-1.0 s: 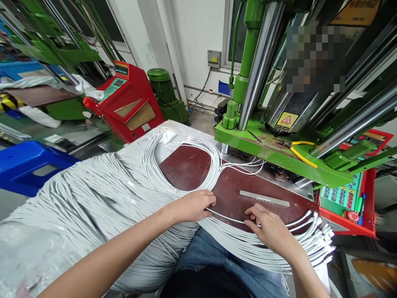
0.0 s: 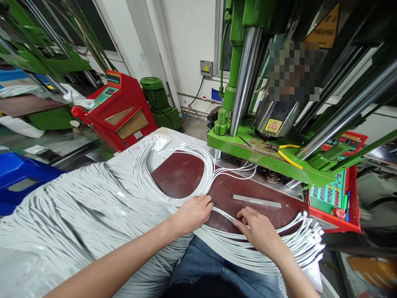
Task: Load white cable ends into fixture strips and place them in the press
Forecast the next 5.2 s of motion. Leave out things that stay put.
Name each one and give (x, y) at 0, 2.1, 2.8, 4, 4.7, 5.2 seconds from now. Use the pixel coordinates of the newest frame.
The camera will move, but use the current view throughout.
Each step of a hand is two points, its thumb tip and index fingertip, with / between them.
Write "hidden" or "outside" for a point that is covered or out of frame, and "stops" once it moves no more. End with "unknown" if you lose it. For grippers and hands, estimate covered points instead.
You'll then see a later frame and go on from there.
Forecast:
metal fixture strip: (257, 201) (257, 201) (257, 201) (259, 201) (287, 225) (284, 220)
bunch of four white cables: (223, 214) (293, 270) (292, 256) (265, 245) (262, 247) (267, 248)
left hand: (210, 209)/(210, 212) outside (304, 260)/(304, 276) (277, 240)/(276, 249) (282, 249)/(280, 261) (289, 250)/(284, 259)
right hand: (236, 220)/(238, 220) (296, 219)/(273, 223) (293, 217)/(272, 211) (261, 205)/(261, 201) (284, 217)/(272, 205) (284, 218)/(273, 204)

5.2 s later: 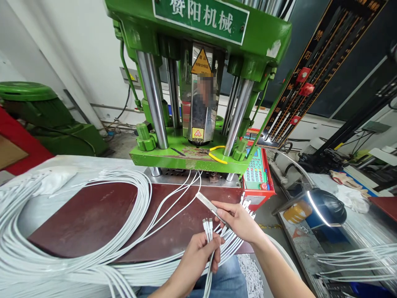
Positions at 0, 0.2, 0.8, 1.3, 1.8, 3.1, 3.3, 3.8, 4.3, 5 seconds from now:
bunch of four white cables: (210, 244) (212, 243) (204, 245) (202, 243) (209, 245) (213, 243) stops
left hand: (224, 235)/(223, 245) (221, 233)/(218, 240) (218, 234)/(212, 244) (215, 235)/(211, 243) (213, 227)/(212, 236) (208, 227)/(207, 241) (209, 227)/(207, 241) (209, 224)/(207, 237) (206, 222)/(206, 237) (209, 218)/(204, 234)

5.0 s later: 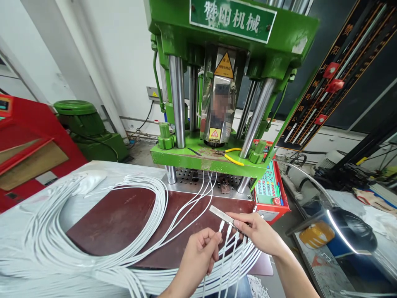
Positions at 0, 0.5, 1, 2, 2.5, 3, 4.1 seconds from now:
metal fixture strip: (231, 221) (236, 212) (219, 212) (206, 213) stops
bunch of four white cables: (228, 252) (230, 242) (219, 242) (216, 236) stops
bunch of four white cables: (198, 197) (204, 188) (203, 190) (201, 187) (200, 186) (211, 241) (212, 259)
left hand: (223, 230)/(218, 245) (208, 187)/(200, 185) (213, 182)/(213, 187) (210, 181)/(214, 183) (209, 183)/(213, 185) unknown
right hand: (232, 221)/(223, 213) (235, 210)/(229, 208) (223, 217)/(217, 210) unknown

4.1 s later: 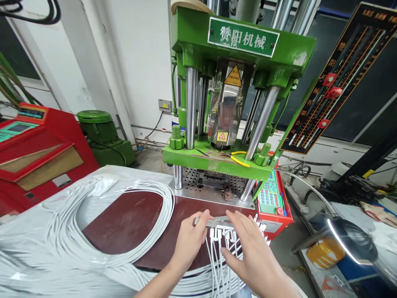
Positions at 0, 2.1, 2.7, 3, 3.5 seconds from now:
metal fixture strip: (217, 220) (223, 195) (205, 203) stops
bunch of four white cables: (219, 245) (219, 245) (219, 245) (221, 254) (221, 249)
right hand: (230, 247)/(226, 213) (223, 199)/(225, 200) (207, 207)/(209, 205) (213, 213)/(213, 214) (217, 215)/(215, 214)

